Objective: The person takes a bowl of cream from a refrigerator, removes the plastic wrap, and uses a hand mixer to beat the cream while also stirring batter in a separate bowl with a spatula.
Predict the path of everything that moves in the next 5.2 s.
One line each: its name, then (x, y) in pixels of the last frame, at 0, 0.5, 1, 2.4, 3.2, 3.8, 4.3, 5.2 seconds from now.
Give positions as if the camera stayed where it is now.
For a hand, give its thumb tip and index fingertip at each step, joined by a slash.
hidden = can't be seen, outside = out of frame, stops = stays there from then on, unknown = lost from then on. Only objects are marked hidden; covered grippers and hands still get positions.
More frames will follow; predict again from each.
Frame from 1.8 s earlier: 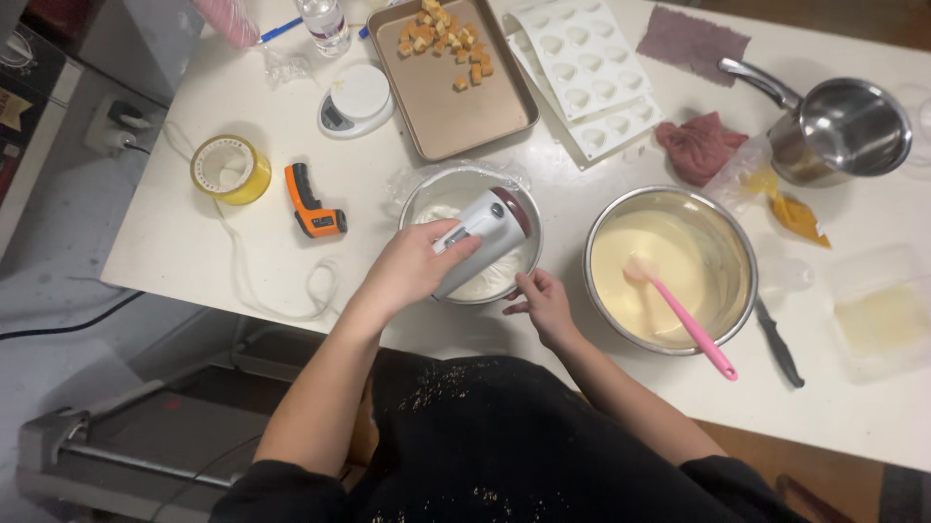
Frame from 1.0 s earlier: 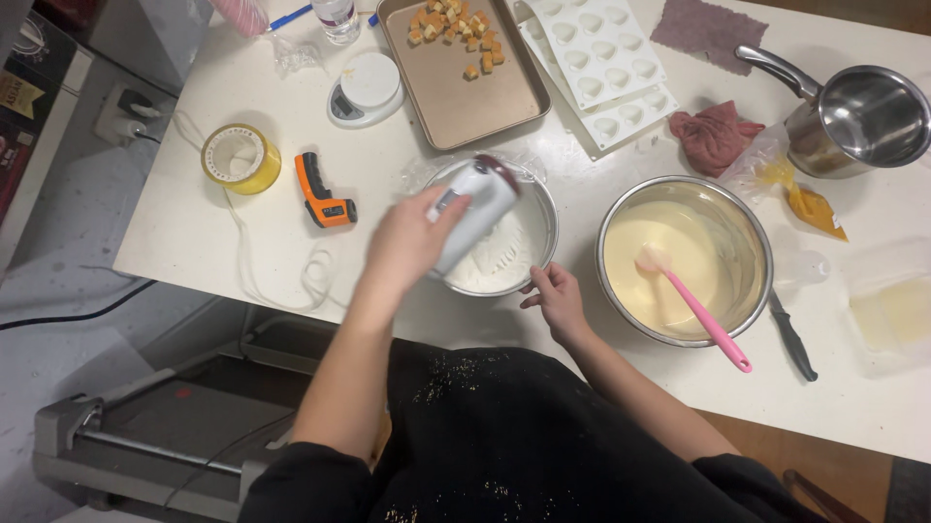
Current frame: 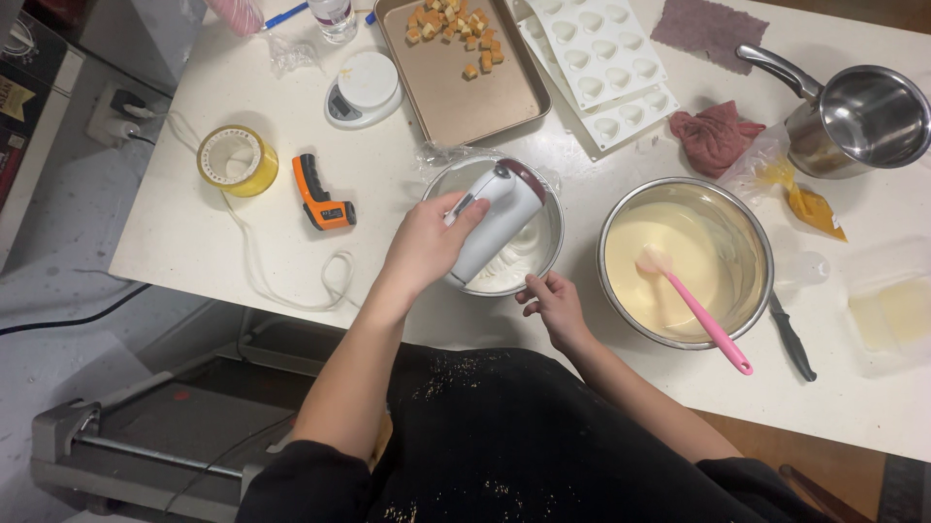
white and maroon hand mixer: (496, 216) (472, 230) (497, 213) (437, 253) (459, 245) (450, 248) (484, 251) (470, 243)
left hand: (486, 205)/(486, 202) (472, 220)/(463, 217) (492, 207)/(486, 202) (446, 296)/(427, 263) (456, 274)/(439, 245) (444, 262)/(429, 238) (479, 278)/(472, 247) (460, 257)/(443, 234)
right hand: (529, 276)/(530, 288) (532, 274)/(529, 283) (532, 271)/(530, 281) (531, 272)/(527, 282) (532, 271)/(529, 282) (534, 268)/(530, 277) (533, 265)/(528, 277) (539, 255)/(540, 272)

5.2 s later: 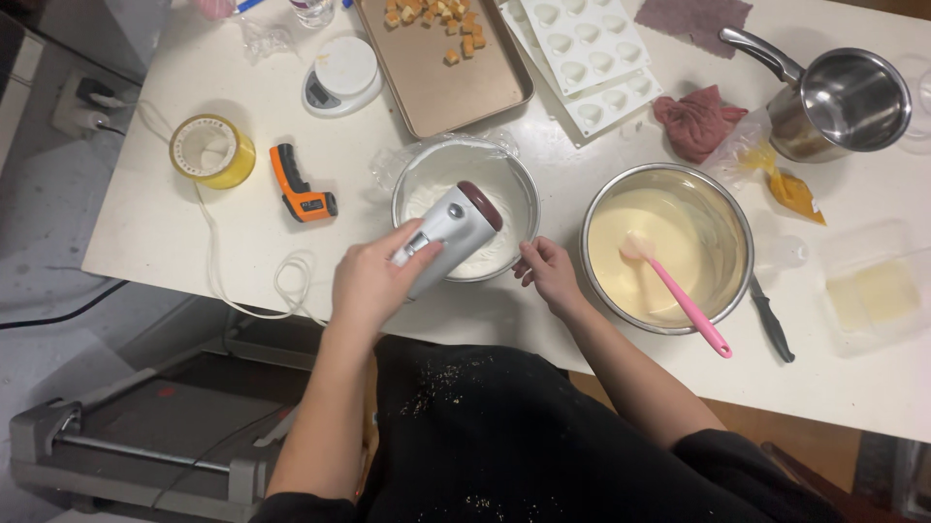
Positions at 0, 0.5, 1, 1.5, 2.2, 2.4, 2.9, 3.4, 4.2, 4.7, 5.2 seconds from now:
white and maroon hand mixer: (451, 232) (441, 229) (434, 230) (426, 226) (408, 217) (436, 204) (439, 189) stops
left hand: (441, 248)/(425, 224) (433, 244)/(414, 226) (427, 243)/(409, 225) (416, 240)/(405, 220) (388, 234)/(396, 209) (414, 217)/(422, 193) (404, 200)/(407, 168) (402, 217)/(402, 186) (407, 230)/(398, 184) (381, 219)/(372, 189) (382, 211)/(376, 191)
right hand: (524, 244)/(525, 261) (524, 244)/(524, 260) (524, 251)/(522, 265) (531, 253)/(527, 268) (540, 254)/(532, 268) stops

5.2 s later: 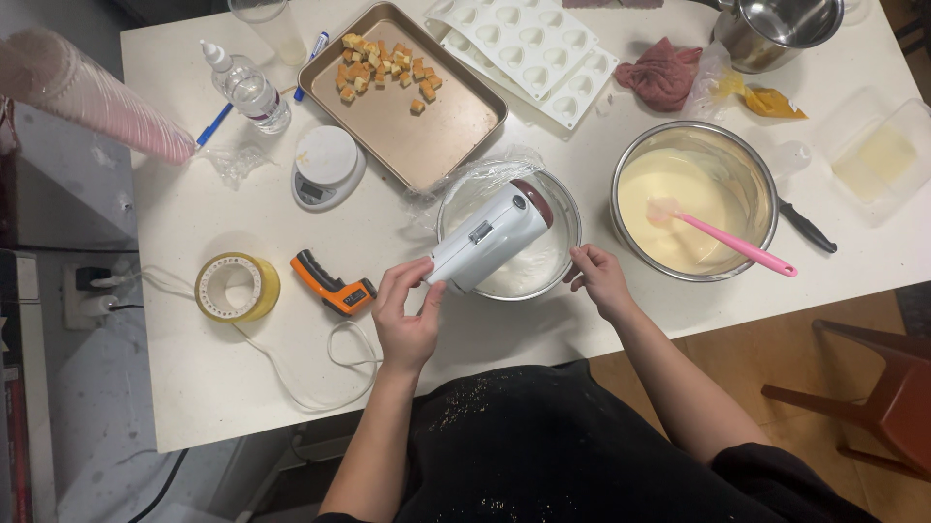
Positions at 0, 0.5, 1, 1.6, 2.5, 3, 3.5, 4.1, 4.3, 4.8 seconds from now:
white and maroon hand mixer: (492, 237) (493, 236) (493, 238) (498, 231) (506, 230) (504, 230) (471, 252) (481, 248) (478, 223) (506, 228)
left hand: (443, 281)/(430, 265) (445, 281)/(431, 263) (452, 281)/(434, 256) (465, 260)/(449, 235) (496, 250)/(472, 222) (506, 240)/(473, 212) (470, 249)/(436, 237) (481, 242)/(447, 231) (474, 224)/(438, 216) (503, 241)/(469, 224)
right hand: (574, 249)/(570, 264) (575, 247)/(571, 263) (574, 248)/(569, 263) (573, 253)/(569, 270) (583, 283)/(580, 293) (581, 283)/(577, 292) (580, 269)/(576, 279) (573, 245)/(568, 257) (566, 245)/(565, 253) (561, 242)/(567, 252)

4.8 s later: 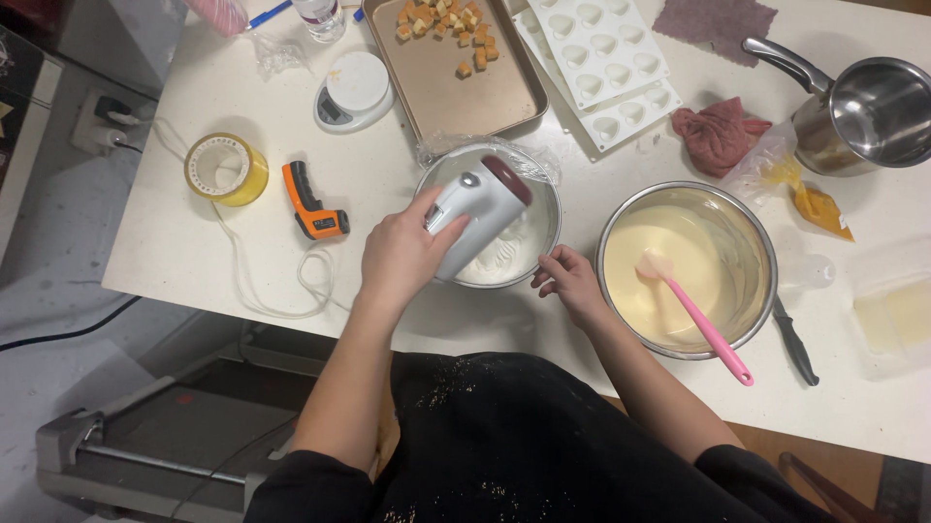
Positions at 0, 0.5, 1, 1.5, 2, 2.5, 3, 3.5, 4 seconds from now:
white and maroon hand mixer: (476, 212) (467, 217) (467, 227) (454, 227) (435, 243) (455, 241) (470, 216) (468, 239) (478, 231)
left hand: (465, 222)/(443, 194) (458, 217)/(436, 189) (462, 235)/(443, 204) (452, 234)/(431, 209) (434, 247)/(413, 217) (448, 253)/(430, 227) (465, 224)/(445, 196) (464, 239)/(444, 209) (463, 234)/(443, 202)

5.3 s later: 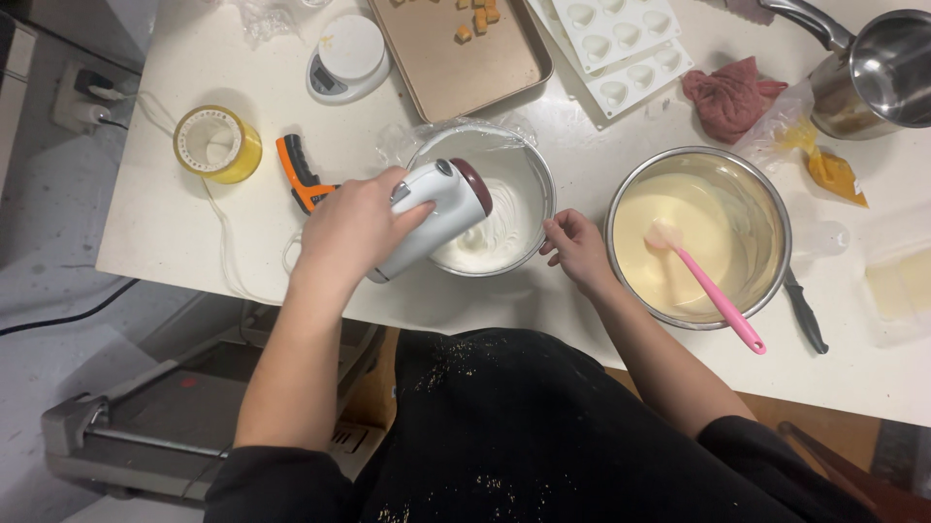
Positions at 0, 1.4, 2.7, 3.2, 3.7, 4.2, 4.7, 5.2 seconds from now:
white and maroon hand mixer: (432, 212) (461, 205) (460, 205) (471, 183) (480, 171) (443, 217) (459, 217) (485, 246)
metal bowl of whipped cream: (480, 200) (477, 208) (475, 192) (483, 183) (483, 181) (484, 182) (481, 184) (480, 233)
left hand: (429, 213)/(409, 186) (456, 218)/(437, 184) (455, 222)/(434, 192) (465, 199)/(444, 166) (474, 186)/(456, 155) (436, 220)/(426, 183) (458, 220)/(442, 186) (479, 259)/(464, 233)
right hand: (546, 222)/(548, 230) (547, 221)/(547, 230) (519, 250)/(513, 253) (528, 238)/(522, 239) (530, 237)/(524, 238) (535, 235)/(530, 236) (535, 235)/(530, 237) (550, 255)/(541, 258)

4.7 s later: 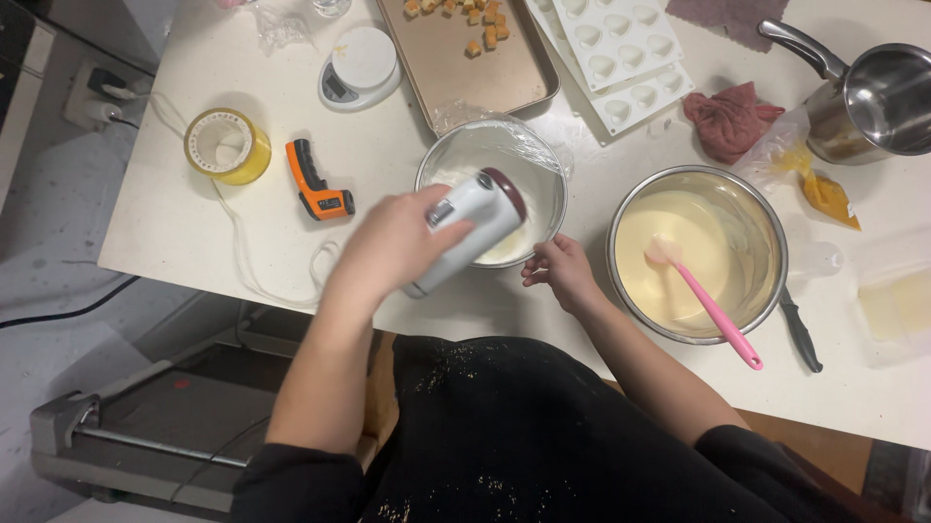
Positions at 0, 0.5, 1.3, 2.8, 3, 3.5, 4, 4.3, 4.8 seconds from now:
white and maroon hand mixer: (467, 225) (491, 254) (446, 275) (428, 226) (418, 202) (427, 199) (422, 185) (444, 186) (395, 199)
metal bowl of whipped cream: (490, 193) (487, 236) (480, 227) (468, 202) (465, 201) (464, 195) (466, 196) (466, 194) (460, 201)
left hand: (466, 227)/(451, 195) (486, 267)/(471, 241) (449, 269)/(425, 248) (431, 225)/(414, 204) (417, 201)/(401, 191) (429, 196)/(419, 179) (425, 182)/(411, 172) (444, 188)/(428, 180) (399, 179)/(386, 173)
right hand: (537, 246)/(533, 248) (551, 266)/(543, 269) (539, 256)/(540, 269) (502, 254)/(491, 256) (502, 251)/(493, 254) (507, 242)/(498, 247) stops

